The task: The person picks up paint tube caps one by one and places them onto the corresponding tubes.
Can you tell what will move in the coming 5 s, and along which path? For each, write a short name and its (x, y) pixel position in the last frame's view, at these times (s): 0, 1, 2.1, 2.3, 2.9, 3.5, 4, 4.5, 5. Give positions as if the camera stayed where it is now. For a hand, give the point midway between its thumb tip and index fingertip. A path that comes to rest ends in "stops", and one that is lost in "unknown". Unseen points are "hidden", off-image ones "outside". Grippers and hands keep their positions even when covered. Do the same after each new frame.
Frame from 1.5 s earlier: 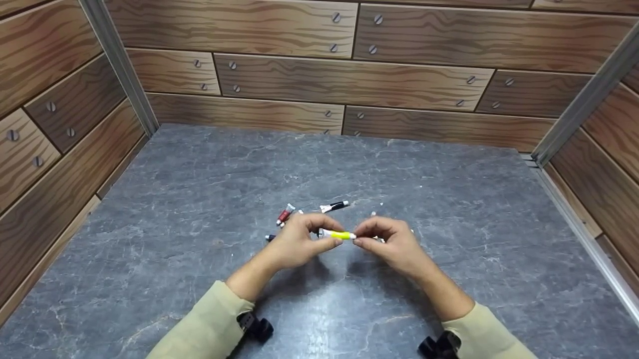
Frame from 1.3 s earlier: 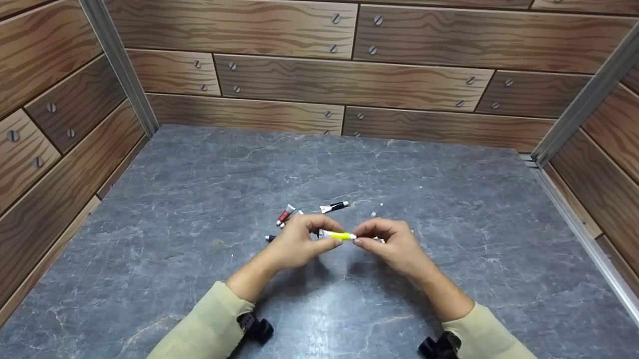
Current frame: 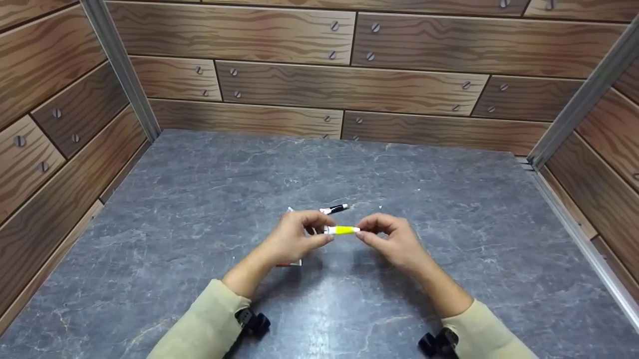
yellow paint tube: (341, 230) (339, 212) (337, 219) stops
small white tube cap: (357, 230) (353, 211) (349, 217) stops
left hand: (344, 235) (341, 219) (339, 227) (338, 227) (338, 226) (336, 222) (326, 210) (310, 208) (299, 217)
right hand: (365, 235) (360, 216) (356, 222) (356, 223) (356, 223) (356, 223) (362, 214) (377, 213) (400, 215)

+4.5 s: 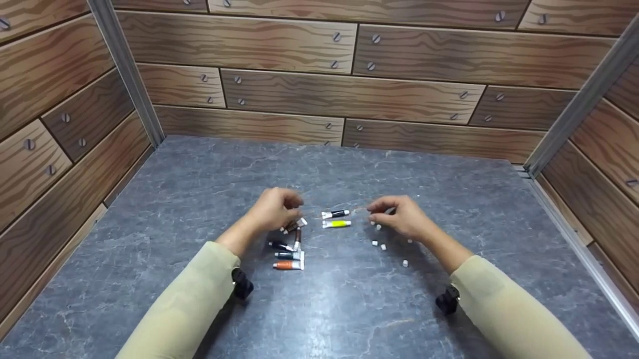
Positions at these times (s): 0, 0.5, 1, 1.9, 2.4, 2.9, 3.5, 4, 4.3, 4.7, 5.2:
red paint tube: hidden (290, 217) (290, 217) (289, 218) (285, 210) (287, 204) (293, 202) (298, 204) (303, 209) (314, 216) (324, 225)
small white tube cap: (409, 240) (409, 240) (409, 240) (409, 240) (409, 240) (409, 240) (409, 240) (410, 237) (405, 231) (390, 228) (372, 225)
left hand: (312, 213) (301, 222) (301, 223) (300, 220) (299, 214) (299, 207) (305, 205) (308, 206) (314, 207) (320, 218) (330, 228)
right hand: (377, 218) (400, 220) (413, 227) (418, 235) (417, 237) (417, 241) (414, 243) (414, 241) (410, 235) (398, 231) (379, 230)

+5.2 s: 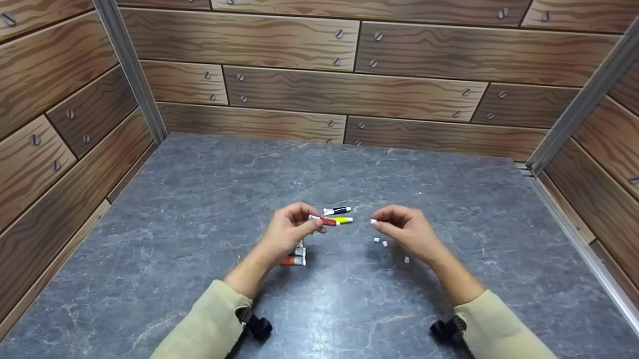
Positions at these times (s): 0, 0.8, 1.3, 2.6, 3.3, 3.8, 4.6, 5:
red paint tube: (326, 221) (333, 229) (336, 231) stops
small white tube cap: (373, 221) (359, 231) (356, 233) stops
left hand: (332, 224) (339, 231) (340, 234) (342, 238) stops
right hand: (381, 227) (367, 235) (364, 237) (361, 240) (362, 240) (364, 232) (363, 240) (362, 241)

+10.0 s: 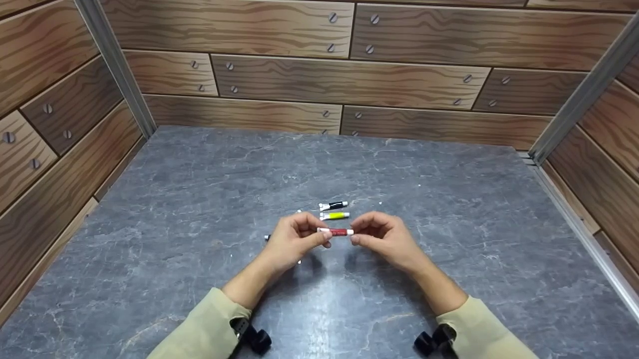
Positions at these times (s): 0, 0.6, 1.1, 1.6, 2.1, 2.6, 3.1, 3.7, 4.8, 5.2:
red paint tube: (335, 232) (336, 233) (337, 233) (337, 229) (336, 219) (337, 216) (337, 216) (336, 219) stops
small white tube cap: (350, 232) (350, 232) (351, 233) (353, 228) (351, 218) (351, 216) (351, 215) (348, 218) stops
left hand: (340, 236) (339, 237) (340, 237) (338, 234) (336, 224) (338, 220) (337, 221) (335, 225) (334, 226) (322, 212)
right hand: (361, 236) (359, 238) (359, 237) (360, 233) (358, 223) (359, 219) (358, 220) (356, 222) (356, 227) (365, 217)

